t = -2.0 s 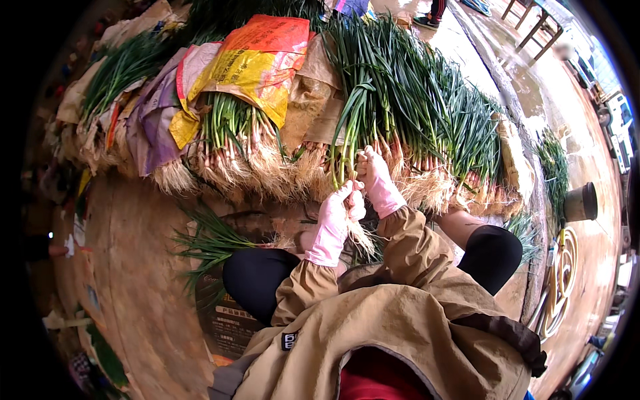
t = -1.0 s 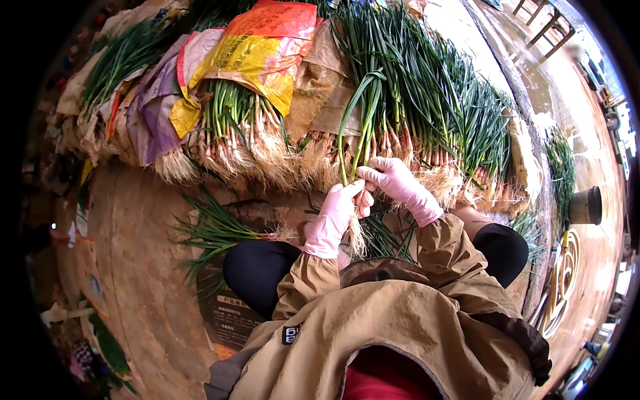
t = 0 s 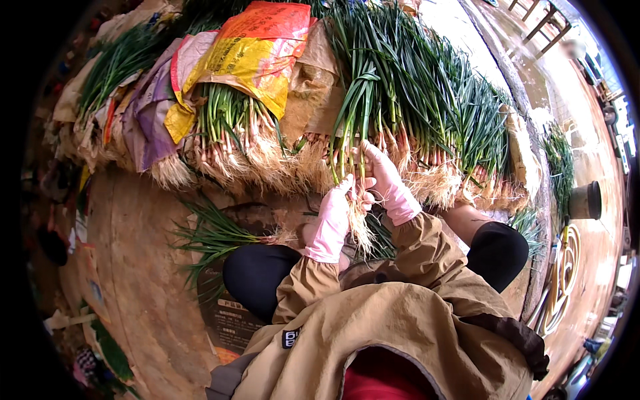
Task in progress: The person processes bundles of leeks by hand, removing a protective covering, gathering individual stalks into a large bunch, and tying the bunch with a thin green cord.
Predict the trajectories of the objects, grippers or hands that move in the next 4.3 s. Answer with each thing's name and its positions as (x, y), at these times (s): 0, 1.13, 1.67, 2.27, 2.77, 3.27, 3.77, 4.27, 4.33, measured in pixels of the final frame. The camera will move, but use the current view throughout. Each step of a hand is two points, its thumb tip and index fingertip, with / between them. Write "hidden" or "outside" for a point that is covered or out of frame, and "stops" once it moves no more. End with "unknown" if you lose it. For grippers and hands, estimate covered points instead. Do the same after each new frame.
large bunch of leeks: (344, 160) (337, 159) (368, 150) (381, 164) (390, 175) (387, 190) (383, 165) hidden hidden
small bunch of leeks: (228, 238) (228, 238) (228, 238) (228, 238) (233, 243) (238, 247) (191, 230) (216, 58) (235, 64)
handful of a few leeks: hidden (425, 153) (440, 8) (188, 139) hidden hidden hidden hidden hidden
left hand: (348, 176)/(361, 180) (347, 180)/(362, 182) (378, 185)/(388, 187) (397, 196)/(403, 199) (402, 213)/(409, 216) (381, 220)/(387, 222) stops
right hand: (364, 141)/(357, 151) (436, 187)/(417, 183) (501, 151)/(437, 124) (210, 162)/(208, 154) (258, 238)/(258, 232) (275, 248)/(270, 242) (211, 238)/(208, 229) (234, 99)/(240, 92) (246, 97)/(256, 89)

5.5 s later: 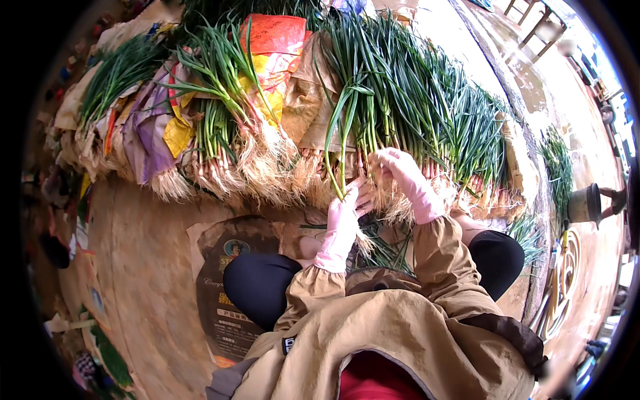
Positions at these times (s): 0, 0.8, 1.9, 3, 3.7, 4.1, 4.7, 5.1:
large bunch of leeks: (338, 170) (346, 163) (352, 168) (368, 166) (330, 166) (338, 173) (347, 171) (357, 171)
left hand: (352, 188)/(361, 183) (354, 182)/(366, 189) (362, 189)/(369, 194) (372, 197)/(379, 198) (340, 187)/(343, 183) (349, 199)/(356, 201) (358, 194)/(361, 201) (362, 193)/(373, 197)
right hand: (373, 157)/(371, 162) (362, 144)/(360, 153) (361, 175)/(367, 182) (406, 165)/(398, 165) (397, 195)/(405, 193) (355, 185)/(362, 184) (359, 153)/(356, 159) (381, 145)/(377, 150)

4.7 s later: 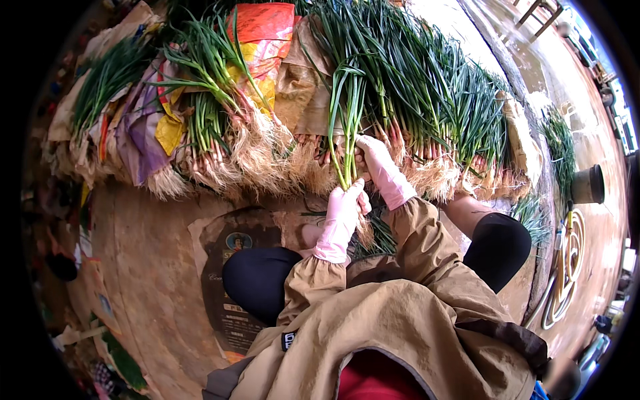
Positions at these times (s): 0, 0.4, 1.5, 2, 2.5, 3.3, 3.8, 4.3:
large bunch of leeks: (345, 155) (355, 155) (329, 151) (334, 144) (335, 136) (319, 148) (328, 149) (333, 140)
left hand: (358, 179)/(361, 185) (362, 177)/(373, 182) (348, 172)/(356, 172) (343, 178)/(358, 179) (352, 176)/(363, 177) (337, 169)/(344, 168) (343, 172)/(348, 178) (351, 170)/(355, 166)
right hand: (357, 136)/(354, 143) (380, 127)/(375, 132) (363, 141)/(355, 155) (371, 178)/(367, 187) (355, 138)/(353, 142) (346, 152)/(350, 149) (373, 179)/(376, 185) (376, 128)/(387, 128)

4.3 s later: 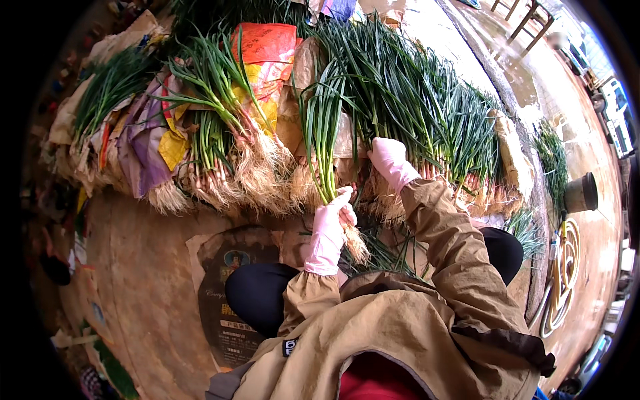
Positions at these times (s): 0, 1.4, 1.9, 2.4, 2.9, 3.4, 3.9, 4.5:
large bunch of leeks: (324, 165) (319, 174) (310, 176) (317, 175) (320, 173) (311, 164) (327, 173) (323, 178)
left hand: (341, 194)/(345, 189) (338, 201)/(343, 199) (335, 205)/(333, 202) (340, 208)/(340, 204) (344, 207)/(346, 202) (336, 192)/(340, 188) (352, 208)/(350, 201) (346, 207)/(350, 205)
right hand: (364, 152)/(375, 152) (364, 224)/(370, 220) (326, 175)/(327, 173) (338, 183)/(342, 185) (382, 274)/(384, 273) (356, 162)/(358, 170) (347, 178)/(355, 181) (365, 249)/(367, 250)

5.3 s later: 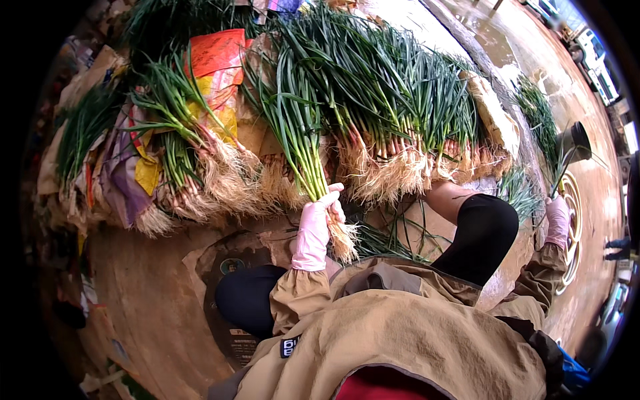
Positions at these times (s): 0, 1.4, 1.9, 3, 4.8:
large bunch of leeks: (307, 160) (293, 170) (294, 171) (290, 170) (296, 170)
left hand: (331, 195)/(336, 188) (326, 200)/(327, 196) (323, 200)/(329, 202) (324, 192)/(324, 189) (326, 199)/(326, 193)
right hand: (541, 180)/(549, 176) (347, 149)/(350, 151) (310, 157)/(305, 167) (342, 151)/(347, 151) (330, 176)/(335, 178)

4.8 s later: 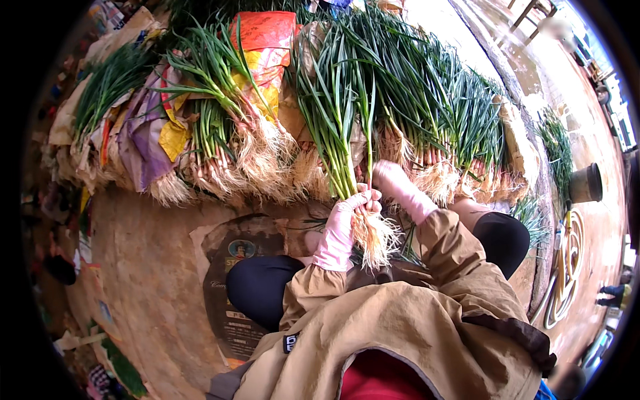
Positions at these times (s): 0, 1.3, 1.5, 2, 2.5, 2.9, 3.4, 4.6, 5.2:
large bunch of leeks: (340, 160) (331, 157) (335, 160) (340, 162) (341, 154) (344, 143) (333, 161) stops
single leek: hidden (209, 129) (209, 129) (209, 129) (209, 129) (207, 148) hidden (207, 92) (207, 92)
right hand: (368, 174)/(372, 177) (380, 160)/(385, 162) (387, 160)/(385, 161) (361, 142)/(358, 145) (386, 215)/(387, 217) (242, 195)/(256, 189) (274, 77)/(280, 61) (360, 158)/(351, 165) (369, 152)/(361, 160)

